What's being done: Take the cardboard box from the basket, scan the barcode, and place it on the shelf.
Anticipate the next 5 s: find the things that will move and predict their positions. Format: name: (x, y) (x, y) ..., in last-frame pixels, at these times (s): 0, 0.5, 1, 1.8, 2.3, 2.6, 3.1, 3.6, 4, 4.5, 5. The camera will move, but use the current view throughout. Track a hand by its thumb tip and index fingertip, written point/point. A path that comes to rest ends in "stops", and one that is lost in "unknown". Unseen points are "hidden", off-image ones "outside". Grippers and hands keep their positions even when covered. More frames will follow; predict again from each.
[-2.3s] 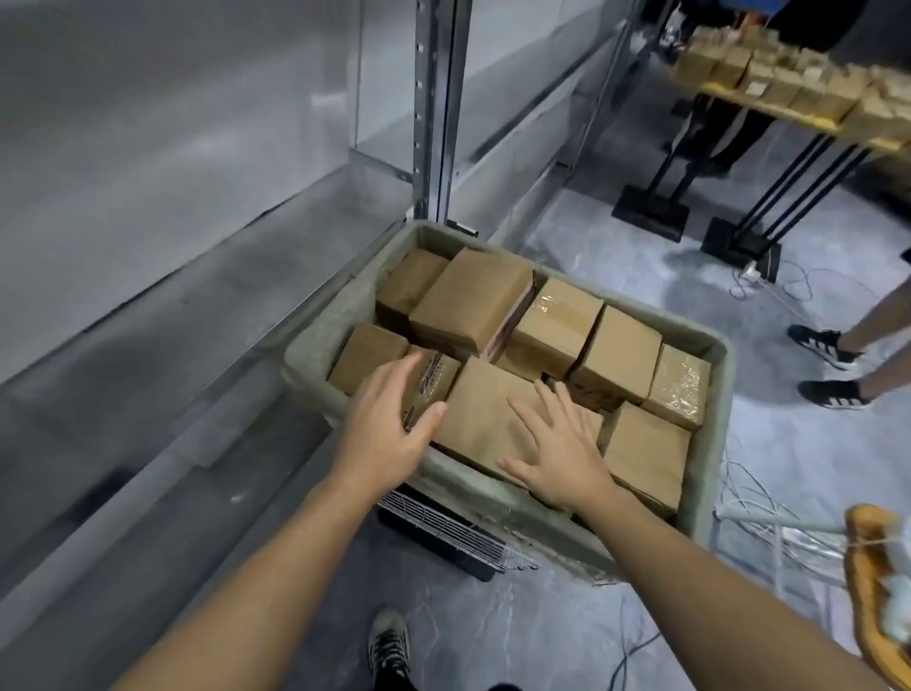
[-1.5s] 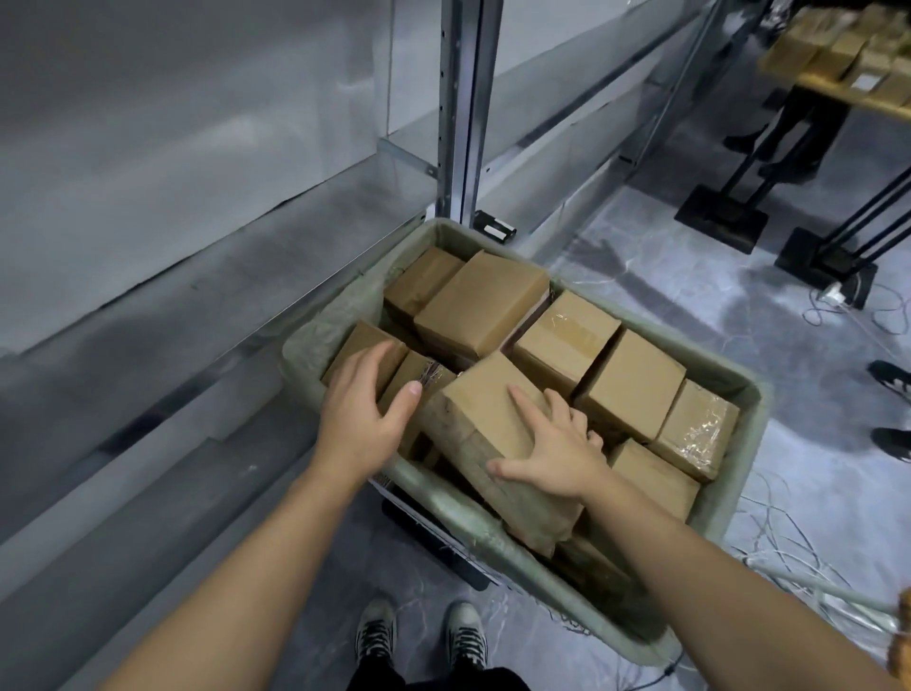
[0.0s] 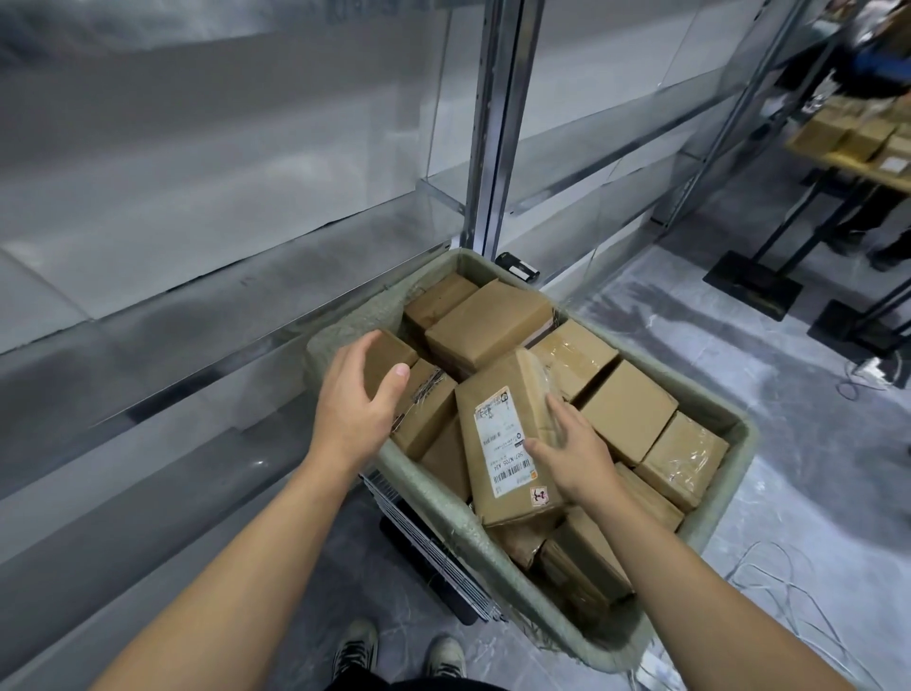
large cardboard box with white label and small sticker: (510, 439) (509, 438) (465, 405) outside outside outside outside outside outside outside outside
left hand: (403, 364)/(381, 331) (398, 367)/(373, 337) (322, 397)/(300, 348) outside outside outside outside outside outside outside outside
right hand: (523, 440)/(550, 389) (513, 436)/(546, 382) (485, 416)/(523, 341) outside outside outside outside outside outside outside outside

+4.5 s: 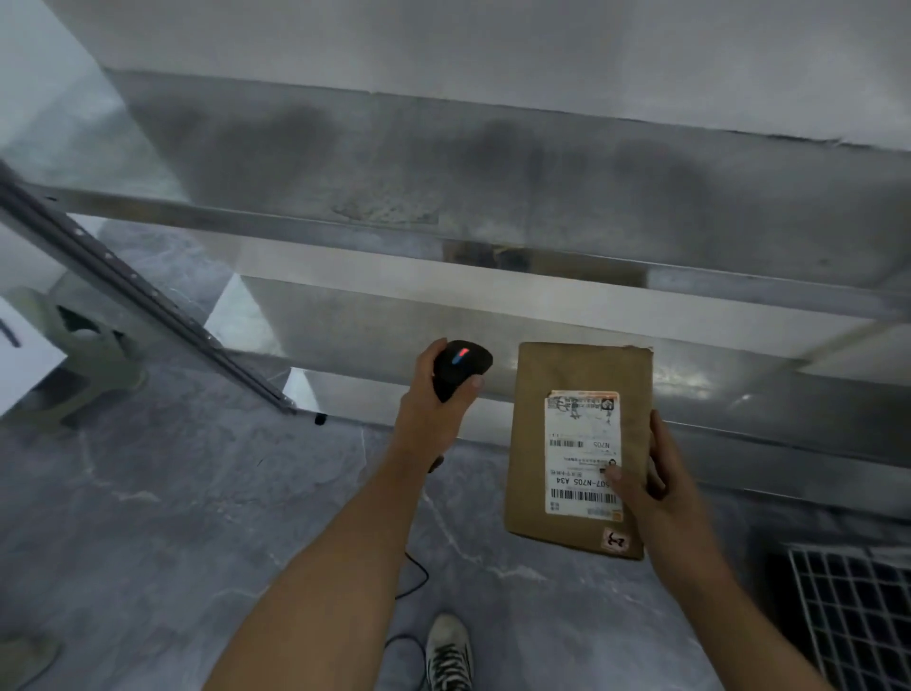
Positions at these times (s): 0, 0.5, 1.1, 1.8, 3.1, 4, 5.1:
large cardboard box with white label and small sticker: (581, 447) outside hidden hidden hidden hidden hidden
black corded barcode scanner: (460, 368) (515, 539) hidden hidden hidden hidden hidden
left hand: (475, 382)/(450, 345) (594, 599)/(489, 471) unknown
right hand: (608, 468)/(653, 409) outside unknown

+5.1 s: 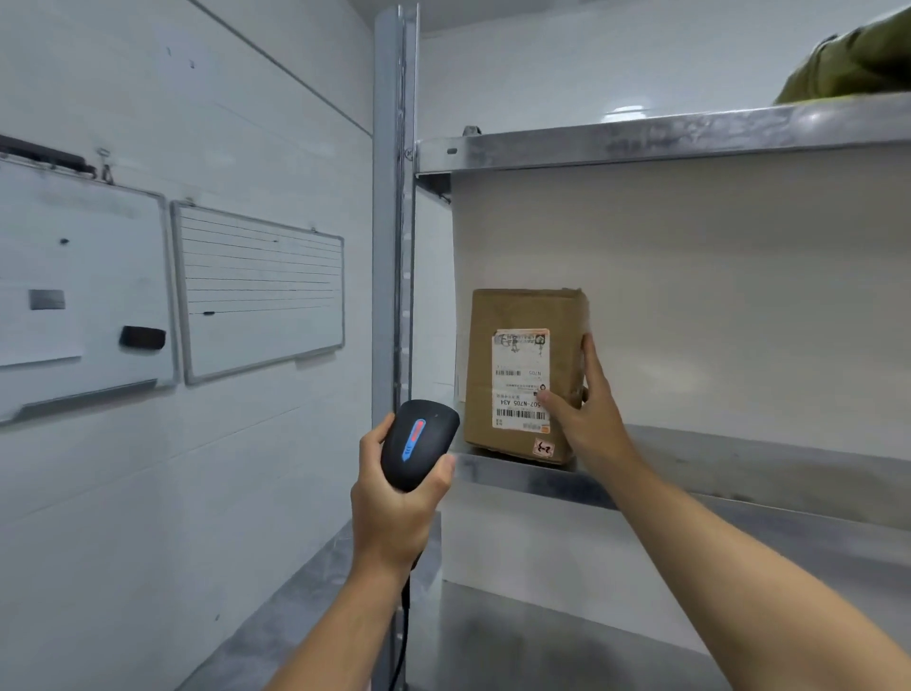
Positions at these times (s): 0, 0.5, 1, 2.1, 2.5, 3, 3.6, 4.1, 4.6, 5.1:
large cardboard box with white label and small sticker: (524, 375) (485, 362) (483, 357) (542, 368) hidden hidden hidden hidden hidden hidden
black corded barcode scanner: (419, 443) (408, 425) (414, 417) (720, 515) outside hidden hidden hidden hidden hidden
left hand: (452, 463)/(403, 418) (439, 438)/(395, 403) (438, 436)/(405, 397) (772, 559)/(699, 480) outside unknown
right hand: (539, 392)/(584, 332) (511, 385)/(559, 332) (508, 381)/(553, 335) (849, 523)/(863, 472) outside unknown

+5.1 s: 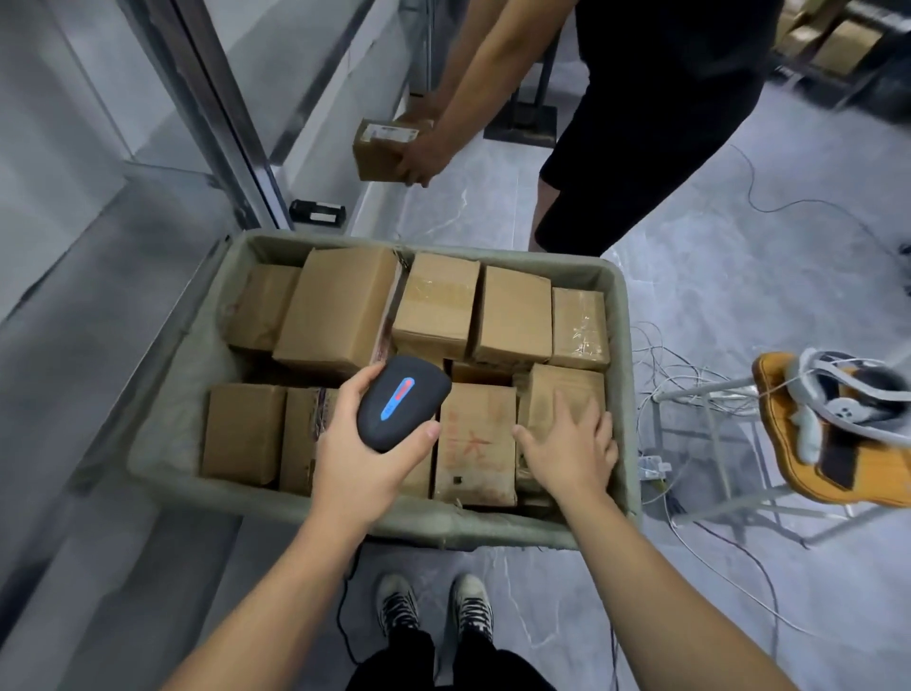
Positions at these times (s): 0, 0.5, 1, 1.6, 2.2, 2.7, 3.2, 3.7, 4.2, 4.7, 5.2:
black corded barcode scanner: (401, 402) (364, 371) (351, 394) (324, 399) (324, 392) (328, 394) (334, 414) (375, 530) outside outside hidden
small cardboard box with white and yellow label: (564, 403) (562, 411) (473, 416) (484, 408) (482, 423) (474, 422) (460, 398) (439, 398) (398, 445) (230, 615) hidden
left hand: (438, 433)/(390, 366) (396, 398)/(358, 342) (387, 416)/(340, 363) (363, 410)/(307, 363) (362, 402)/(309, 356) (364, 411)/(319, 359) (374, 438)/(323, 381) (437, 548)/(349, 484) outside/(304, 652) outside unknown
right hand: (516, 423)/(558, 388) (517, 418)/(548, 385) (471, 433)/(497, 382) (438, 428)/(490, 366) (493, 429)/(532, 376) (479, 436)/(519, 387) (472, 415)/(506, 356) (466, 421)/(485, 342) (429, 458)/(437, 370) (272, 615)/(260, 503) unknown

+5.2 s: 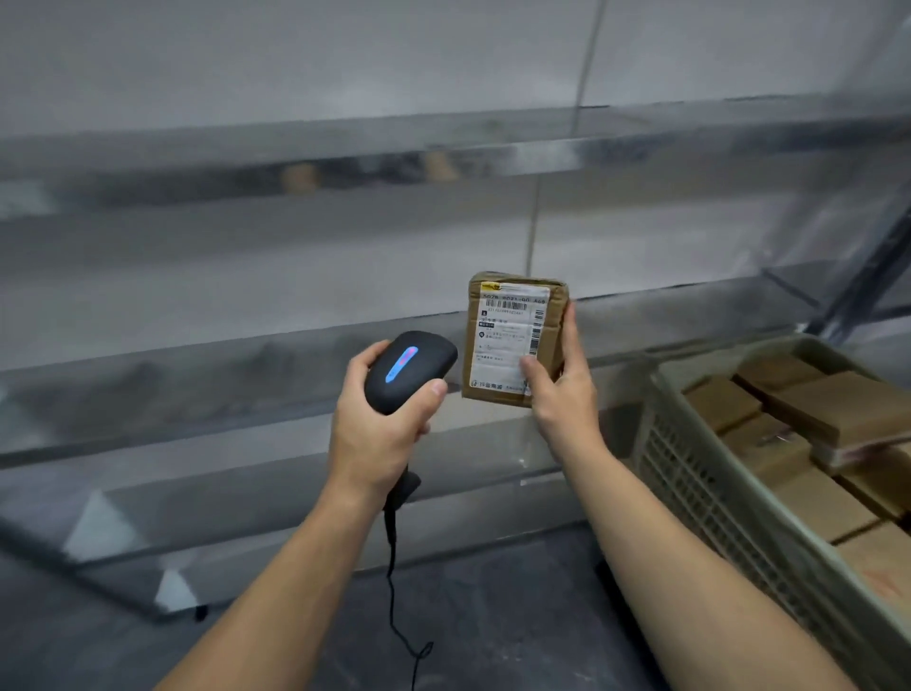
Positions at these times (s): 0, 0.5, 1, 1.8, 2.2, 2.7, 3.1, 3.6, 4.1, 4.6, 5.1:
black corded barcode scanner: (408, 372) (60, 330) outside outside outside outside outside outside (171, 152) (511, 274) (690, 346)
small cardboard box with white and yellow label: (512, 339) (226, 235) outside outside outside outside outside outside hidden hidden hidden
left hand: (439, 385)/(401, 346) (100, 334)/(51, 302) outside outside outside outside outside outside (186, 164)/(167, 118) (536, 303)/(516, 243) (715, 376)/(698, 322)
right hand: (523, 351)/(570, 295) (261, 254)/(290, 167) (44, 108)/outside outside outside outside outside outside (307, 158)/(341, 112) (627, 331)/(680, 297) (790, 453)/(852, 439)

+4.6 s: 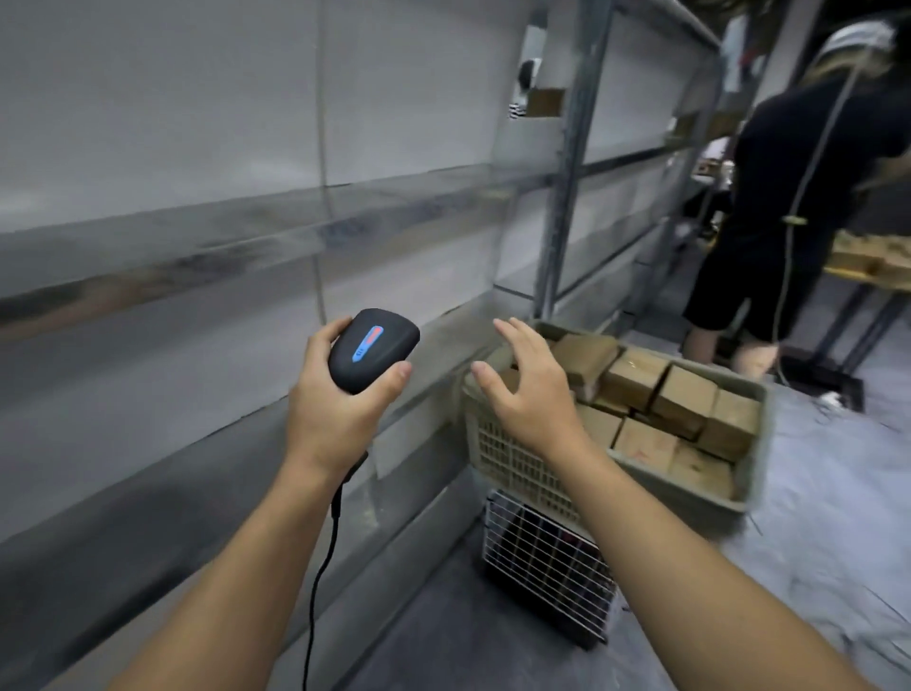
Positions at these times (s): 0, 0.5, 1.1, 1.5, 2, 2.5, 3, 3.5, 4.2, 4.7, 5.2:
black corded barcode scanner: (372, 349) (510, 355) (522, 325) (557, 325) (578, 319) (569, 318) (559, 326) (569, 328) (568, 332) (566, 324) (554, 319)
taped cardboard box with white and green label: (633, 378) (633, 378) (633, 378) (633, 378) (639, 371) (636, 373) (621, 394) (629, 400) (643, 415) (622, 371) (600, 343)
left hand: (409, 366)/(361, 320) (537, 370)/(505, 336) (539, 334)/(523, 314) (573, 331)/(554, 316) (593, 324)/(573, 313) (582, 322)/(566, 312) (573, 331)/(559, 321) (581, 335)/(567, 321) (582, 334)/(565, 327) (582, 331)/(563, 318) (577, 325)/(545, 308)
right hand: (474, 362)/(493, 323) (589, 401)/(609, 376) (576, 371)/(594, 360) (611, 362)/(631, 356) (610, 363)/(637, 356) (617, 363)/(635, 353) (622, 385)/(637, 374) (609, 384)/(639, 384) (629, 413)/(662, 392) (624, 378)/(654, 344) (608, 363)/(632, 310)

